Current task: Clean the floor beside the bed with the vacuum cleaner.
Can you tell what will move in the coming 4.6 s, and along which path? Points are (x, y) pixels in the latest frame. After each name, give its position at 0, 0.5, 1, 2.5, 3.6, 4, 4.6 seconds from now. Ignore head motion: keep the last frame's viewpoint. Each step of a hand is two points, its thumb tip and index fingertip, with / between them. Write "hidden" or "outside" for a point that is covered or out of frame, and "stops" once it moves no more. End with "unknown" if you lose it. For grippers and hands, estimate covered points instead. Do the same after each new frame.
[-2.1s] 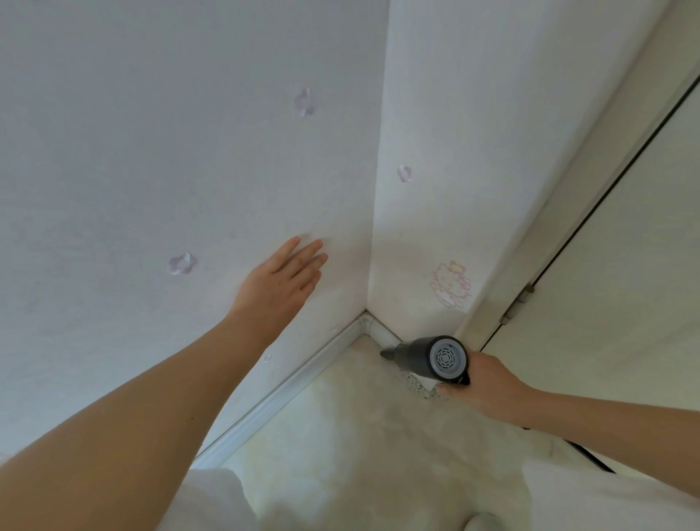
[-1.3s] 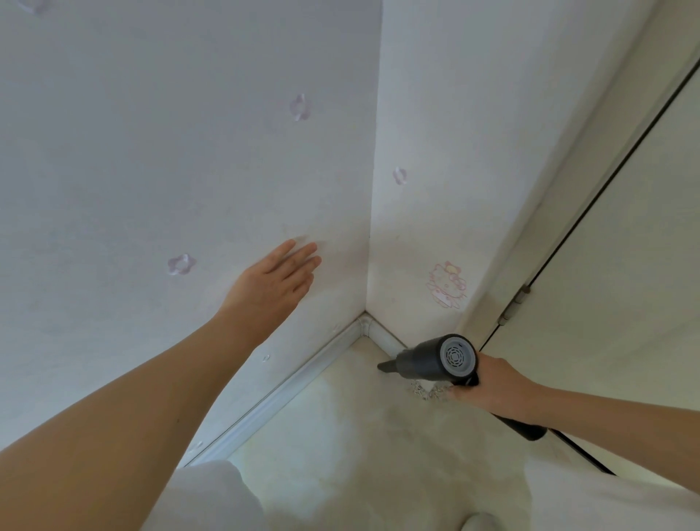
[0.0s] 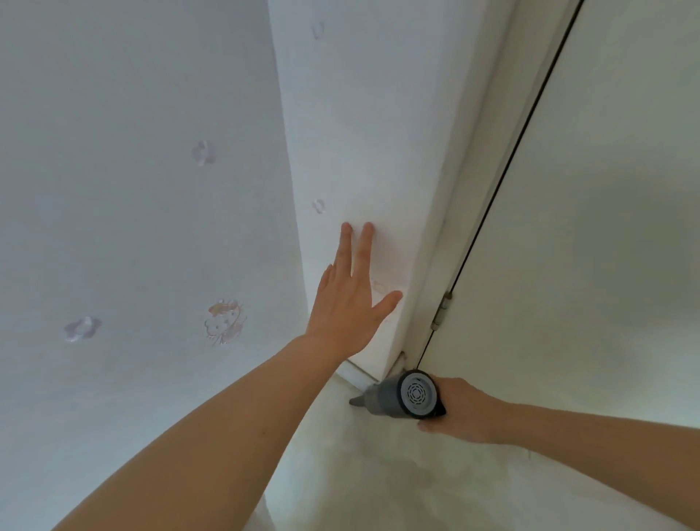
black handheld vacuum cleaner: (402, 395) (412, 393) (393, 385) (455, 389) (471, 386) (479, 377) (489, 381)
left hand: (398, 289)/(365, 222) (417, 273)/(355, 218) stops
right hand: (418, 424)/(406, 382) (429, 417)/(416, 381) (400, 410)/(396, 372) (466, 419)/(464, 399) (486, 416)/(488, 402) (495, 407)/(495, 390) (508, 412)/(512, 398)

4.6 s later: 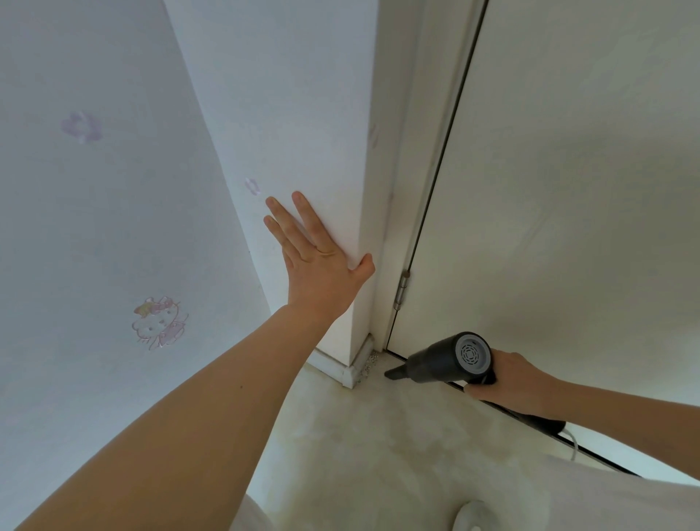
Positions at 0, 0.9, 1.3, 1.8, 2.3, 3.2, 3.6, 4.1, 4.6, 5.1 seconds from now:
black handheld vacuum cleaner: (448, 359) (449, 352) (431, 344) (428, 343) (431, 340) (431, 343) (428, 347) (425, 356) (425, 360) (423, 370)
right hand: (468, 388)/(470, 374) (468, 381)/(464, 358) (443, 371)/(440, 347) (438, 370)/(435, 345) (442, 368)/(441, 349) (442, 373)/(442, 363) (440, 378)/(440, 366) (439, 386)/(441, 373) (439, 390)/(442, 377) (439, 398)/(440, 383)

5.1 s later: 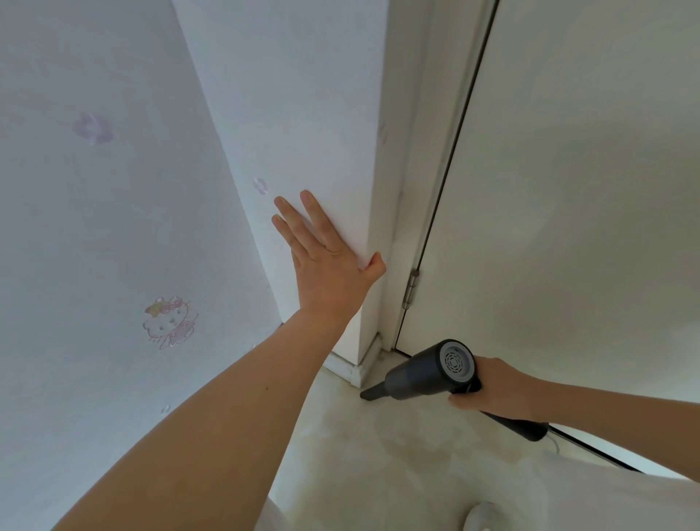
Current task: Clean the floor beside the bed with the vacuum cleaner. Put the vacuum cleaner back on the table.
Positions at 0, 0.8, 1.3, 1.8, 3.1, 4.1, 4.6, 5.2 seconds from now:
black handheld vacuum cleaner: (433, 370) (439, 366) (445, 364) (451, 366) (430, 325) outside hidden hidden
left hand: (382, 251)/(305, 195) (382, 251)/(302, 198) (381, 251)/(303, 198) (381, 250)/(303, 198) (349, 376)/(340, 279) (170, 110)/outside unknown
right hand: (450, 398)/(450, 383) (458, 398)/(461, 387) (463, 396)/(467, 385) (477, 396)/(479, 385) (456, 373)/(461, 359) (431, 19)/(445, 27) unknown

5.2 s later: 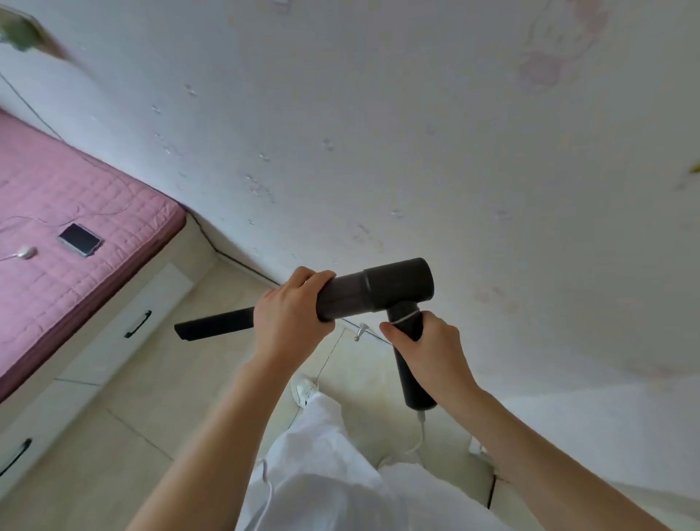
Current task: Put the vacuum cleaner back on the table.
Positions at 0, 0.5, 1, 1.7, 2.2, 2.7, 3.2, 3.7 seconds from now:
black handheld vacuum cleaner: (377, 288) (157, 196) outside outside outside hidden hidden hidden
left hand: (321, 319)/(330, 282) (125, 246)/(114, 212) outside outside outside unknown
right hand: (383, 323)/(402, 332) (169, 220)/(192, 222) outside/(16, 230) outside outside unknown

